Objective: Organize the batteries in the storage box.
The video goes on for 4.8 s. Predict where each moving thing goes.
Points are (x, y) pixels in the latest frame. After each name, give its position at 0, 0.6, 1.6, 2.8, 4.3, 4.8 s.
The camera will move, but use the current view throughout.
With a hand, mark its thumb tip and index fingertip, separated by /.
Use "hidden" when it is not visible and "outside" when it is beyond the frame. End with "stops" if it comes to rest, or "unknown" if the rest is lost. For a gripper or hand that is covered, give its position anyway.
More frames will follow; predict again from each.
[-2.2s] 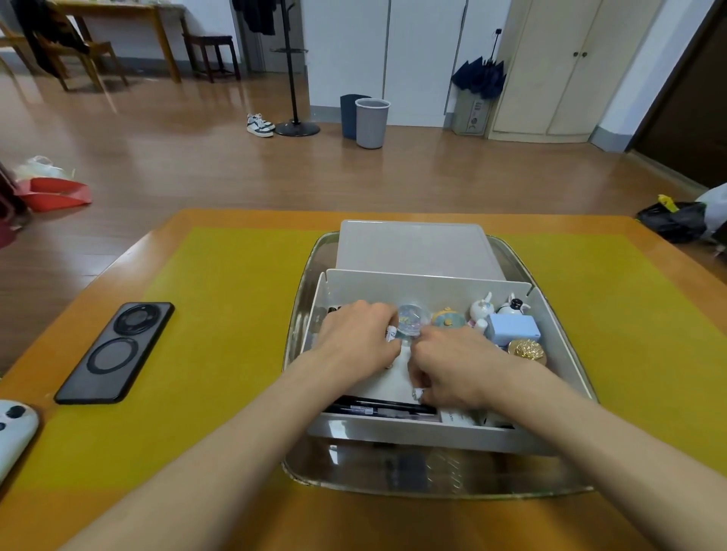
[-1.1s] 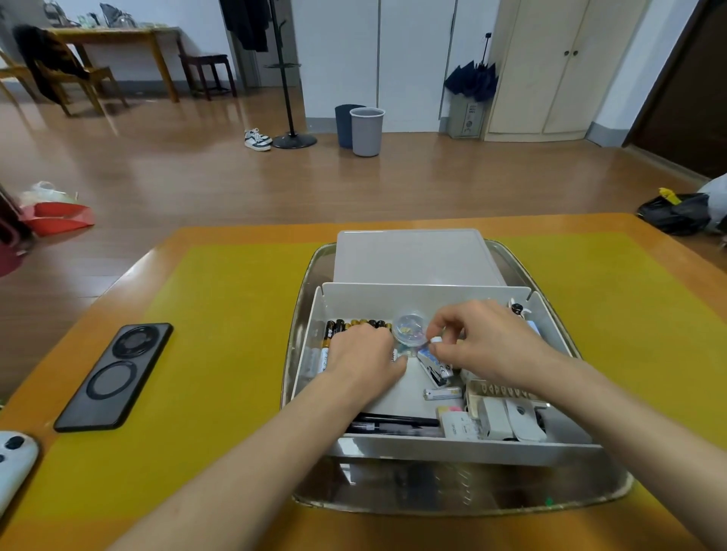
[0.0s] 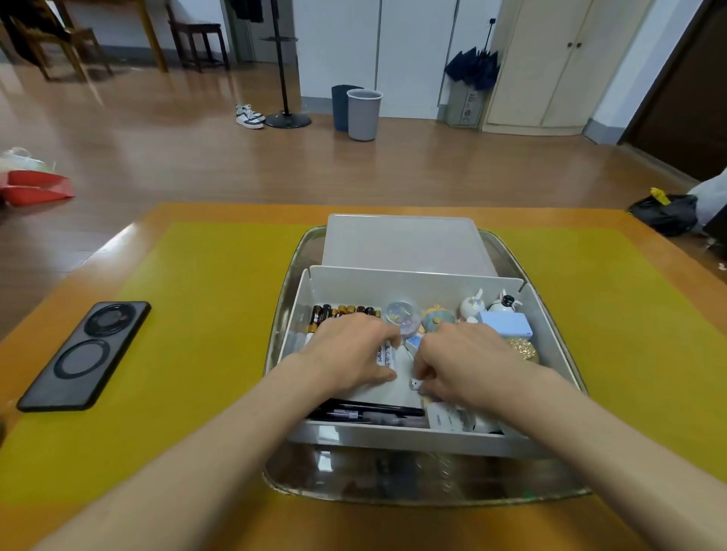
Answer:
white AA battery: (419, 385) (405, 338) hidden hidden (403, 358) (403, 358)
small pink and green box: (435, 402) (435, 402) (435, 402) (441, 406) (391, 376) (413, 392)
left hand: (399, 370)/(400, 338) (375, 340)/(381, 322) (414, 379)/(395, 355) (427, 401)/(462, 391) (376, 358)/(389, 343) (410, 397)/(395, 384)
right hand: (424, 379)/(431, 377) (414, 345)/(425, 347) (436, 354)/(430, 355) (511, 406)/(516, 395) (504, 394)/(506, 393) (482, 351)/(490, 350)

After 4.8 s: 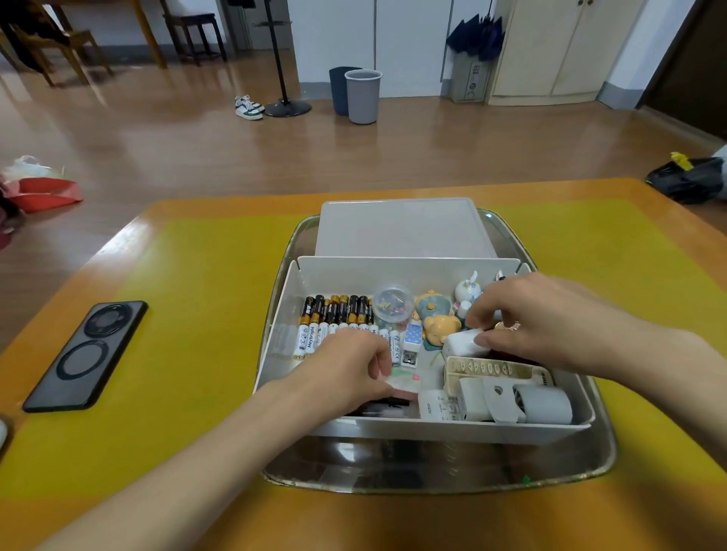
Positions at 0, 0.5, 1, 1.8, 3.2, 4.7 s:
white and grey plastic gadget: (513, 401) (513, 401) (513, 401) (505, 399) (331, 373) hidden
left hand: (402, 386)/(387, 374) (393, 386)/(379, 372) (346, 411)/(344, 396) (310, 313)/(306, 319) (308, 336)/(320, 302) (400, 379)/(393, 365)
right hand: (473, 336)/(480, 335) (431, 344)/(431, 344) (462, 394)/(480, 373) (538, 449)/(499, 391) (339, 369)/(345, 336) (509, 405)/(499, 371)

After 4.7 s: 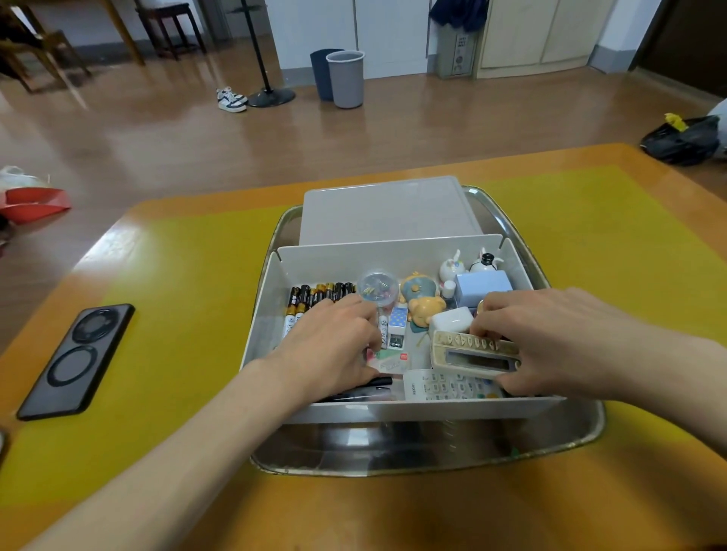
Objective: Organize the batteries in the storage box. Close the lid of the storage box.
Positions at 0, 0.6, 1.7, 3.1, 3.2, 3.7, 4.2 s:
grey storage box lid: (387, 211) (387, 211) (387, 211) (379, 202) (377, 182) (394, 134) (404, 282)
beige remote control: (482, 354) (479, 362) (490, 369) stops
left hand: (386, 363)/(380, 350) (368, 359)/(361, 344) (255, 338)/(256, 358) (313, 214)/(297, 221) (304, 198)/(290, 204) (236, 156)/(229, 178) (222, 293)/(224, 321)
right hand: (492, 381)/(483, 348) (491, 379)/(472, 346) (525, 281)/(521, 272) (445, 204)/(467, 204) (449, 192)/(468, 191) (531, 102)/(531, 97) (567, 250)/(538, 256)

